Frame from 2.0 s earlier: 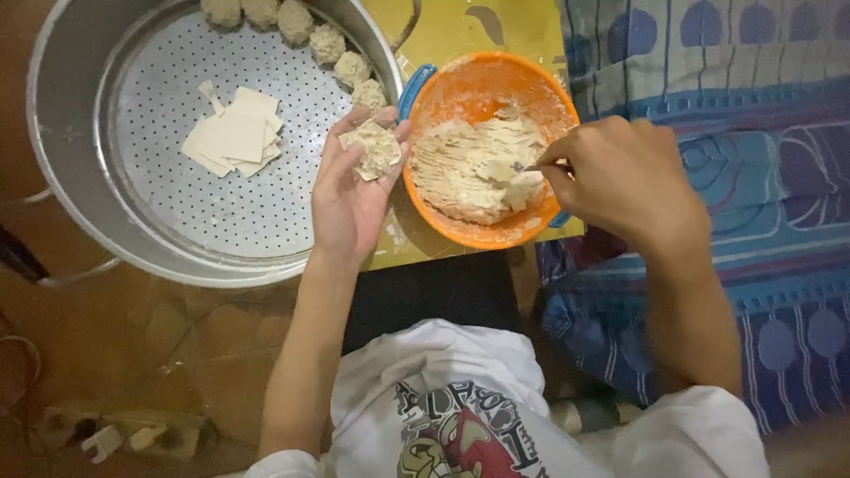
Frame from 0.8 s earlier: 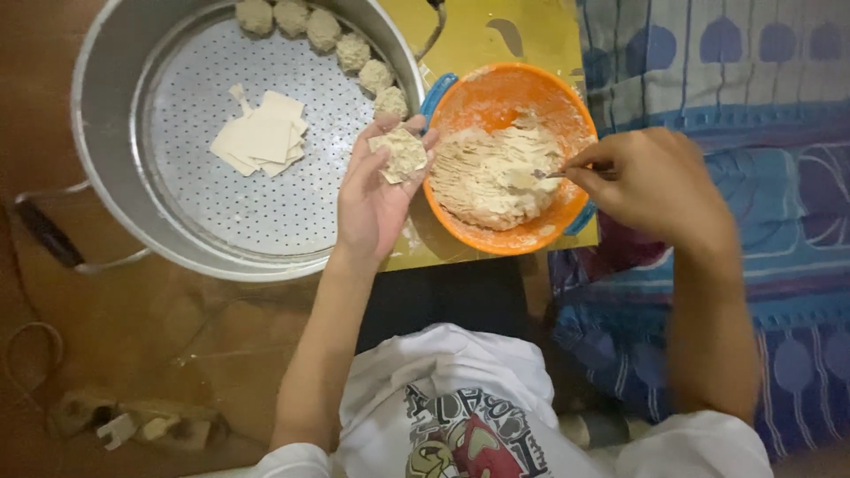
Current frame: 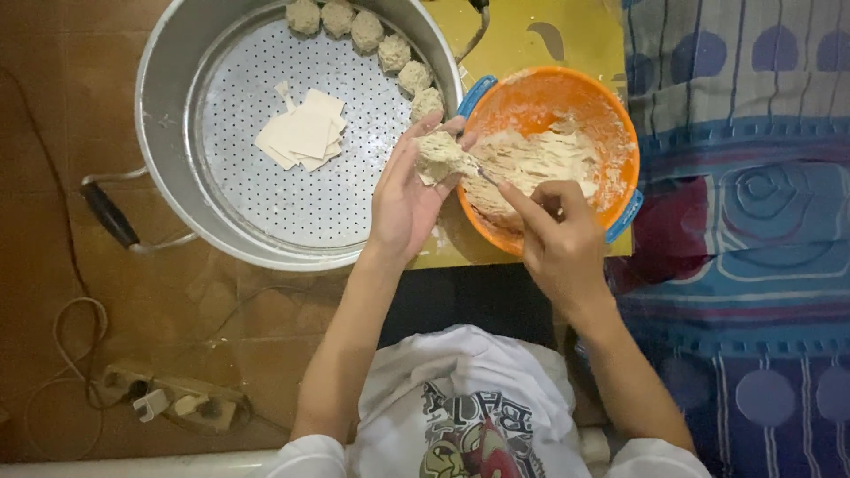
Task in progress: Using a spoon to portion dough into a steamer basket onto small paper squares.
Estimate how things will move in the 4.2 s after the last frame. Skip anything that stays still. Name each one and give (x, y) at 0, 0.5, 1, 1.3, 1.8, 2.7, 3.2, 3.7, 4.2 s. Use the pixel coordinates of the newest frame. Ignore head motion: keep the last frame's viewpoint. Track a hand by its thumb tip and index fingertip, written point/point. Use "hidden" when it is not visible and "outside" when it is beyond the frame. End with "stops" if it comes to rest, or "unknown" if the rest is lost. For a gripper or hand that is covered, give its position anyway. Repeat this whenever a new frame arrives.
metal fork: (489, 178) (493, 184) (505, 190) (511, 187) (517, 162) (506, 179) (511, 176) (501, 184) (495, 184)
right hand: (532, 204)/(503, 183) (526, 210)/(500, 191) (550, 217)/(520, 197) (554, 214)/(529, 195) (574, 188)/(532, 167) (548, 204)/(522, 185) (557, 205)/(527, 184) (551, 210)/(515, 191) (538, 211)/(509, 189)

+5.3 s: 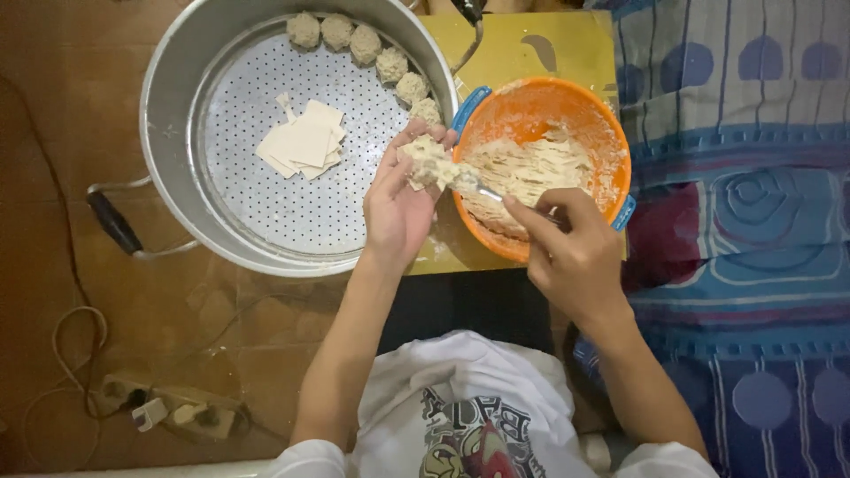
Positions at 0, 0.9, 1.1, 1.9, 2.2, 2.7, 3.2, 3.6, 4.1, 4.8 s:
metal fork: (491, 194) (499, 183) (480, 193) (628, 197) (604, 186) (593, 182) (504, 179) (499, 196) (510, 192) (498, 188)
dough dumpling in square wrapper: (424, 161) (423, 160) (426, 162) (432, 154) (435, 157) stops
left hand: (408, 157)/(419, 119) (404, 155)/(416, 118) (409, 155)/(422, 118) (431, 165)/(433, 117) (434, 162)/(437, 118) (416, 156)/(436, 122) (418, 154)/(440, 119) (422, 154)/(435, 122) (424, 156)/(435, 122) (428, 162)/(441, 123)
right hand: (538, 218)/(507, 199) (549, 210)/(514, 191) (528, 218)/(495, 202) (658, 209)/(658, 196) (631, 187)/(641, 179) (619, 190)/(625, 173) (551, 202)/(522, 187) (546, 223)/(512, 203) (555, 218)/(525, 201) (543, 216)/(512, 197)

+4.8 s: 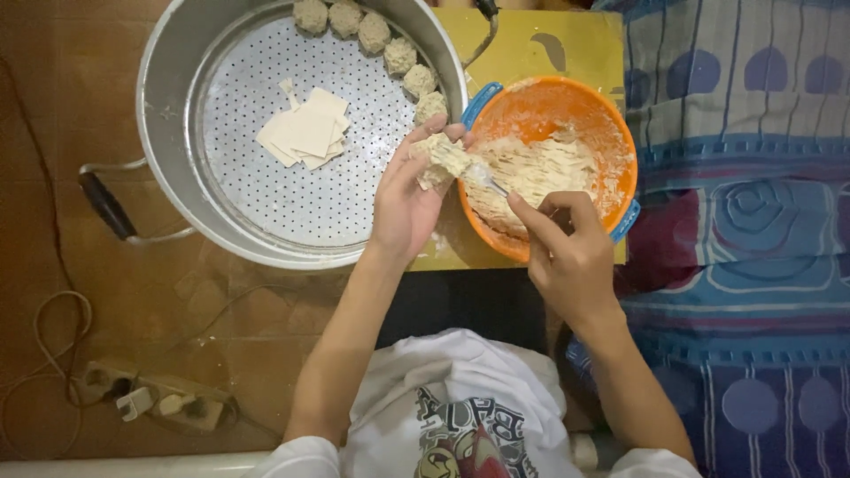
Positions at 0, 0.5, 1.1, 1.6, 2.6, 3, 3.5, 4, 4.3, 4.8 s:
metal fork: (497, 186) (516, 189) (527, 168) (512, 184) (492, 192) (512, 183) (501, 185) (498, 194) (491, 201) (500, 201)
left hand: (427, 156)/(441, 117) (427, 152)/(436, 115) (428, 156)/(440, 117) (425, 160)/(445, 123) (380, 137)/(446, 119) (409, 137)/(446, 119) (404, 138)/(438, 119) (400, 136)/(426, 117) (404, 150)/(407, 104) (386, 135)/(429, 127)
right hand: (540, 216)/(510, 196) (557, 217)/(529, 195) (576, 201)/(540, 176) (564, 206)/(524, 188) (550, 207)/(511, 198) (570, 199)/(528, 183) (558, 216)/(516, 195) (540, 233)/(514, 205) (536, 240)/(508, 214) (541, 236)/(519, 210)

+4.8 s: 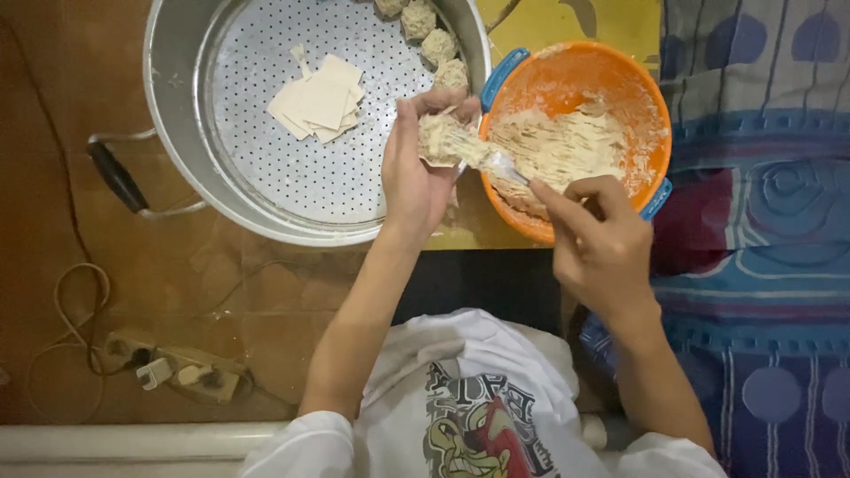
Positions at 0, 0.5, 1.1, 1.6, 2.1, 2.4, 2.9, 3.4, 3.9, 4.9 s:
metal fork: (518, 177) (501, 177) (514, 166) (534, 166) (534, 168) (533, 172) (515, 179) (525, 174) (518, 179) (522, 173)
left hand: (400, 104)/(445, 96) (396, 108)/(433, 67) (421, 119)/(437, 77) (427, 123)/(442, 74) (422, 122)/(440, 76) (425, 123)/(443, 79) (423, 120)/(442, 78) (423, 121)/(440, 81) (406, 116)/(431, 81) (406, 119)/(432, 97)
right hand: (560, 214)/(538, 186) (538, 218)/(517, 190) (561, 212)/(532, 178) (574, 208)/(555, 178) (588, 200)/(550, 176) (590, 204)/(549, 181) (570, 206)/(527, 184) (578, 204)/(542, 179) (569, 211)/(531, 190) (570, 206)/(541, 184)

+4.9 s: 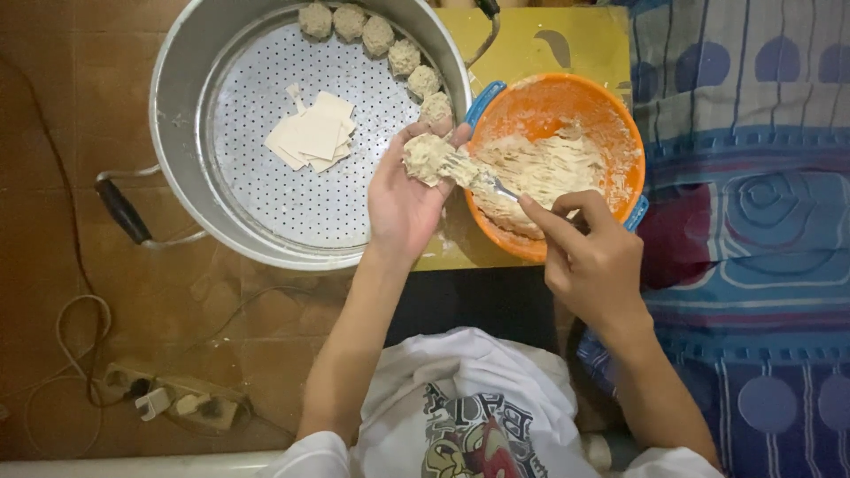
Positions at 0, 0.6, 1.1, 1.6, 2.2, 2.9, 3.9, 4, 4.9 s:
metal fork: (507, 191) (527, 181) (518, 185) (546, 172) (506, 195) (497, 195) (497, 203) (511, 195) (500, 205)
dough dumpling in square wrapper: (425, 158) (428, 163) (435, 167) (441, 166) (428, 155) (416, 156) (417, 156) (421, 154) (420, 162)
left hand: (396, 143)/(421, 122) (405, 138)/(428, 130) (416, 139)/(442, 135) (420, 143)/(449, 131) (404, 141)/(421, 109) (395, 145)/(413, 123) (414, 161)/(413, 116) (414, 161)/(410, 114) (380, 135)/(408, 128)
right hand: (555, 221)/(525, 201) (585, 212)/(538, 187) (591, 207)/(537, 194) (589, 208)/(569, 177) (559, 224)/(523, 201) (545, 224)/(510, 201) (548, 236)/(512, 211) (569, 232)/(530, 206) (553, 232)/(520, 213)

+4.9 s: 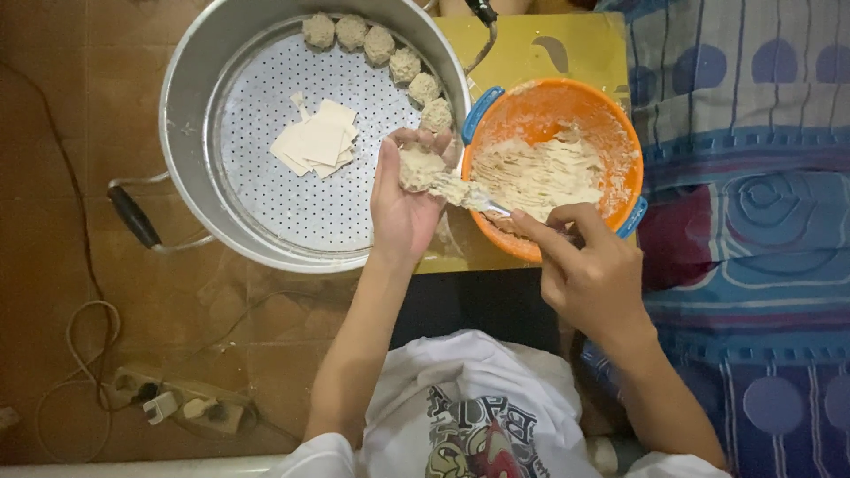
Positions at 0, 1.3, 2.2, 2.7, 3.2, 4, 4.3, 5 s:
metal fork: (499, 208) (477, 206) (493, 206) (502, 199) (499, 214) (503, 186) (495, 188) (490, 191)
left hand: (380, 142)/(408, 134) (343, 149)/(409, 157) (347, 148)/(413, 159) (346, 159)/(412, 138) (355, 141)/(401, 131) (378, 139)/(408, 125) (375, 139)/(404, 129) (379, 140)/(403, 138)
right hand: (552, 234)/(519, 215) (526, 238)/(486, 212) (546, 237)/(506, 213) (550, 231)/(516, 208) (546, 240)/(511, 221) (543, 220)/(515, 197) (538, 222)/(507, 199) (538, 221)/(499, 202)

